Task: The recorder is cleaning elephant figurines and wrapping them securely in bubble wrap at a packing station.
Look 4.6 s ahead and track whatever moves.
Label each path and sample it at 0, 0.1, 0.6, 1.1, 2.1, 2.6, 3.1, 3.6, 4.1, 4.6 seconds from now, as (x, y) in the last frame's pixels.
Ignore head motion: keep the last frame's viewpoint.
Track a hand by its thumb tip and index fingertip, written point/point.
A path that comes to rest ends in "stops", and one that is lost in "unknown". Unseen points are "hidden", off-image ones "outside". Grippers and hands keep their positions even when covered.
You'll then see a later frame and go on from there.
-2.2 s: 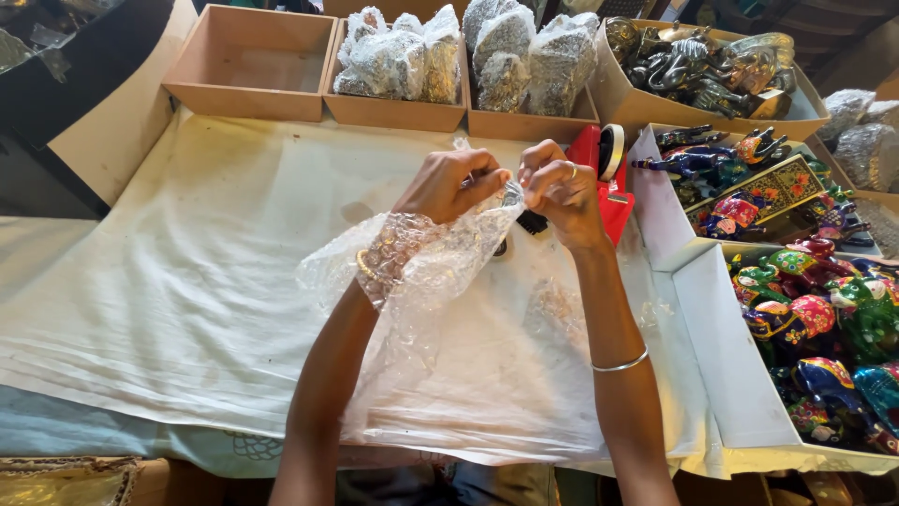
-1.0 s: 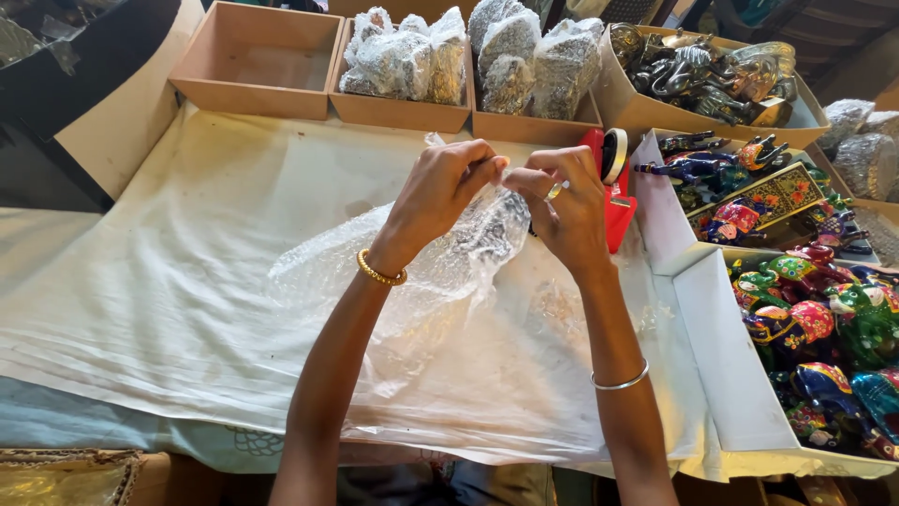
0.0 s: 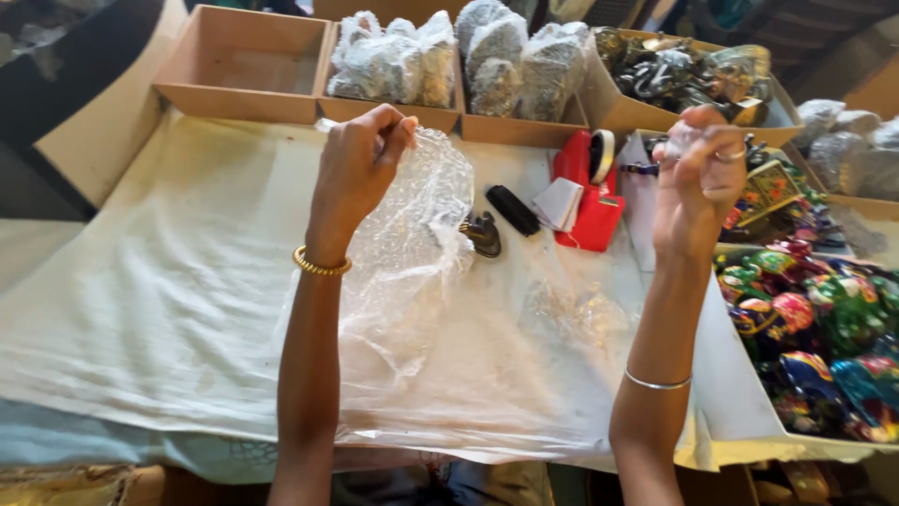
clear bubble wrap sheet: (400, 253) (406, 252) (419, 280) (417, 284) (399, 287) (345, 286) (340, 281) (341, 280) (344, 279) (362, 286)
left hand: (414, 119)/(408, 139) (419, 125)/(412, 147) (438, 149)/(433, 154) (448, 162)/(440, 163) (443, 171)/(437, 168) (444, 177)/(441, 169) (439, 178)/(443, 171) (446, 178)/(446, 172) (454, 186)/(450, 177) (464, 187)/(458, 178)
right hand: (691, 163)/(706, 145) (678, 164)/(695, 152) (598, 295)/(598, 283) (602, 311)/(601, 279) (606, 317)/(612, 281) (611, 313)/(636, 265) (627, 278)/(640, 261) (618, 318)/(640, 285) (629, 288)/(643, 268) (621, 276)/(629, 274)

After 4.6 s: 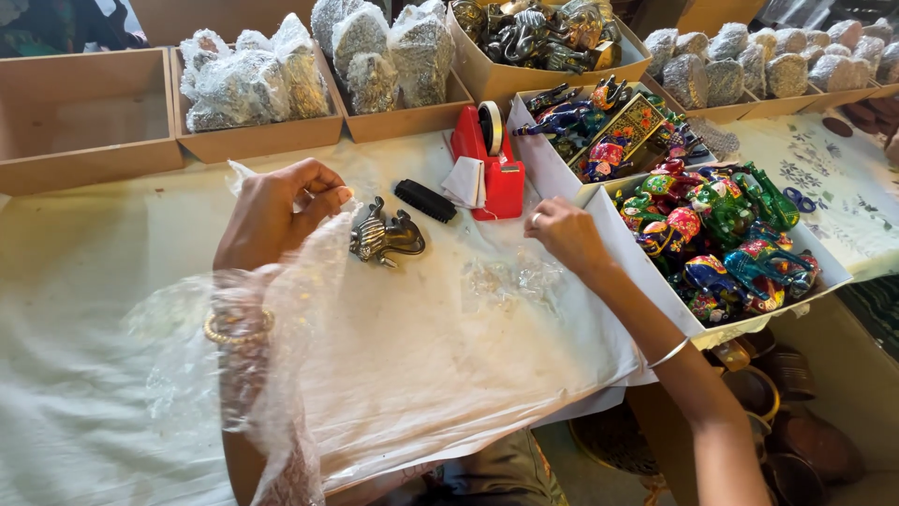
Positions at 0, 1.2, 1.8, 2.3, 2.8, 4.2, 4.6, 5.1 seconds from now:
clear bubble wrap sheet: (267, 330) (269, 326) (283, 306) (315, 313) (330, 301) (370, 268) (367, 252) (370, 262)
left hand: (346, 196)/(338, 188) (342, 193)/(336, 185) (380, 196)/(367, 193) (342, 194)/(312, 179) (292, 199)/(266, 172) (289, 188)/(242, 187) (223, 189)/(208, 190) (291, 185)/(280, 163)
right hand: (525, 234)/(532, 231) (536, 295)/(541, 277) (498, 202)/(509, 191) (376, 259)/(354, 215) (400, 226)/(412, 227) (418, 139)/(422, 164) (432, 173)/(425, 177) (422, 181)/(432, 171)

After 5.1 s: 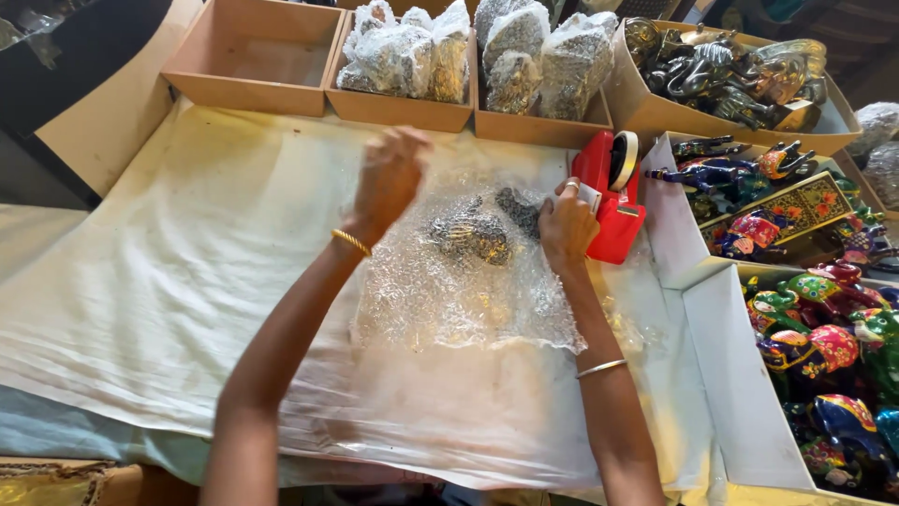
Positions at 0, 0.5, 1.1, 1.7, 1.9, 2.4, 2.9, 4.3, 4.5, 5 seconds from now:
clear bubble wrap sheet: (471, 260) (464, 259) (465, 259) (466, 255) (463, 255) (474, 227) (448, 240) (418, 245) (413, 253) (426, 252)
dark bronze animal figurine: (469, 235) (477, 233) (466, 243) (470, 238) (468, 236) (455, 221) (443, 231) (435, 237) (437, 231) (446, 239)
left hand: (426, 167)/(423, 145) (467, 266)/(458, 198) (460, 274)/(457, 212) (466, 265)/(458, 210) (467, 259)/(453, 209) (428, 184)/(441, 193) (408, 205)/(414, 209) (452, 210)/(421, 153) (465, 231)/(436, 162) (463, 245)/(460, 211)
right hand: (548, 198)/(563, 191) (512, 197)/(527, 167) (483, 287)/(479, 196) (495, 275)/(505, 225) (498, 271)/(504, 218) (510, 211)/(508, 187) (475, 222)/(474, 220) (492, 240)/(476, 199) (489, 243)/(479, 214) (514, 256)/(489, 204)

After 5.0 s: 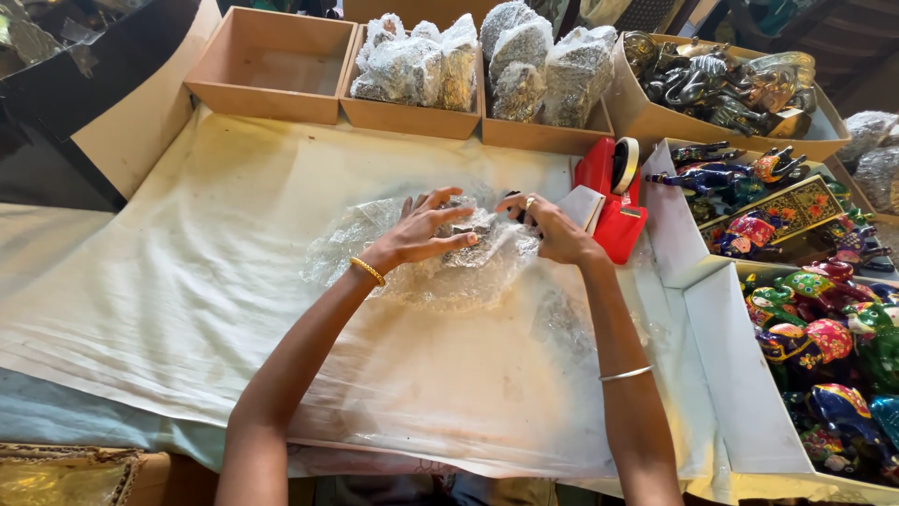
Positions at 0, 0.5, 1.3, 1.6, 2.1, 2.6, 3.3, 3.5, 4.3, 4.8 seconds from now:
clear bubble wrap sheet: (438, 253) (433, 243) (426, 239) (423, 239) (426, 243) (440, 230) (441, 238) (442, 240) (454, 231) (467, 221)
dark bronze animal figurine: (458, 239) (455, 239) (442, 226) (440, 226) (449, 225) (449, 225) (448, 230) (448, 230) (456, 223) (467, 217)
left hand: (474, 246)/(470, 213) (467, 272)/(470, 227) (429, 201)/(426, 191) (394, 193)/(363, 195) (418, 177)/(414, 182) (475, 218)/(463, 217) (383, 175)/(406, 136) (390, 232)/(439, 187) (447, 255)/(460, 245) (476, 230)/(451, 219)
right hand: (524, 256)/(499, 206) (498, 208)/(502, 202) (481, 222)/(468, 207) (478, 220)/(466, 209) (470, 236)/(456, 208) (473, 237)/(477, 206) (483, 229)/(465, 204) (481, 229)/(464, 202) (475, 232)/(463, 203) (501, 213)/(501, 174)

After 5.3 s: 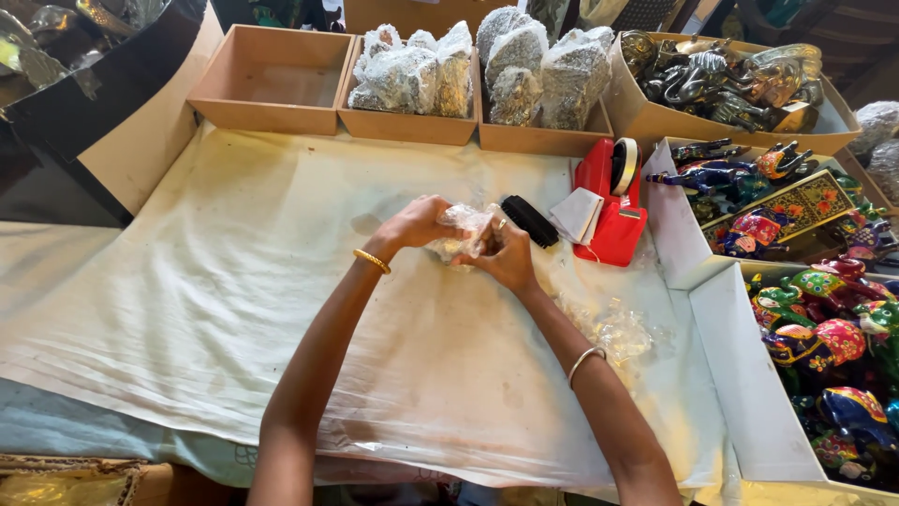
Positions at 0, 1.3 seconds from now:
left hand: (467, 236)/(455, 223) (473, 211)/(439, 213)
right hand: (454, 258)/(486, 238) (458, 239)/(476, 237)

